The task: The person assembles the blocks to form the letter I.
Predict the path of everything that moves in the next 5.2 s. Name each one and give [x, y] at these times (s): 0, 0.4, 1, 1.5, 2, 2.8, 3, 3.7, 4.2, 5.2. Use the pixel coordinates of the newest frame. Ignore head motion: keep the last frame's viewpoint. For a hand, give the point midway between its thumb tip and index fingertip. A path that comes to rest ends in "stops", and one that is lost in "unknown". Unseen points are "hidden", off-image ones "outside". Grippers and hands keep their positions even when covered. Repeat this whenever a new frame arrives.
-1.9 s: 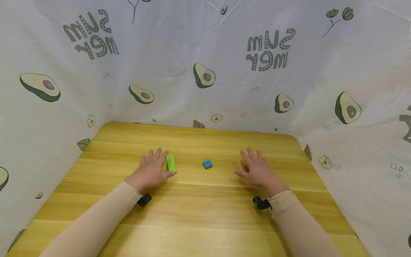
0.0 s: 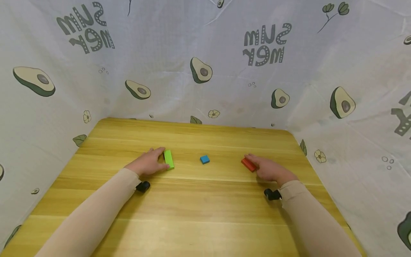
green rectangular block: [169, 159] [169, 159] [169, 159] [168, 158] [180, 159] [205, 206] [205, 206] [211, 213] [209, 201] [198, 161]

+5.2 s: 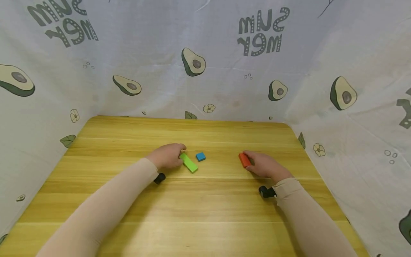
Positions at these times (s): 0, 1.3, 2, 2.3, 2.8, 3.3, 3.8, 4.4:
red rectangular block: [245, 160] [244, 160] [244, 160] [244, 160] [244, 160] [244, 160] [244, 160] [235, 161]
right hand: [252, 160] [252, 160] [251, 160] [251, 160] [252, 160] [252, 160] [252, 161] [243, 162]

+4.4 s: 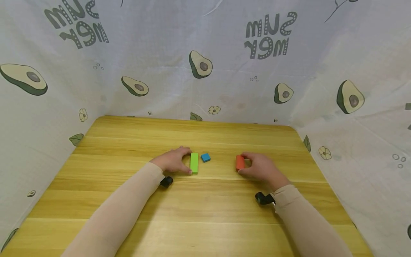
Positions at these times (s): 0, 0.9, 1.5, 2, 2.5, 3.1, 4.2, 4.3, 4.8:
red rectangular block: [240, 163] [207, 176] [198, 181] [196, 182] [194, 181] hidden [193, 181] stops
right hand: [248, 164] [214, 178] [204, 182] stops

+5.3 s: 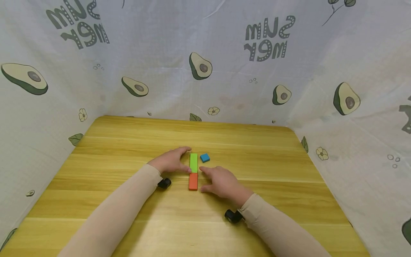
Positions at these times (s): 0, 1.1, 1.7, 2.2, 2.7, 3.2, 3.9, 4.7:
small blue square block: [205, 158] [205, 158] [205, 158] [205, 158] [205, 157] [205, 157] [201, 148] [195, 146]
left hand: [200, 160] [201, 173] stops
right hand: [207, 180] [215, 157] [212, 157] [213, 158] [213, 158] [213, 158] [209, 149] [203, 147]

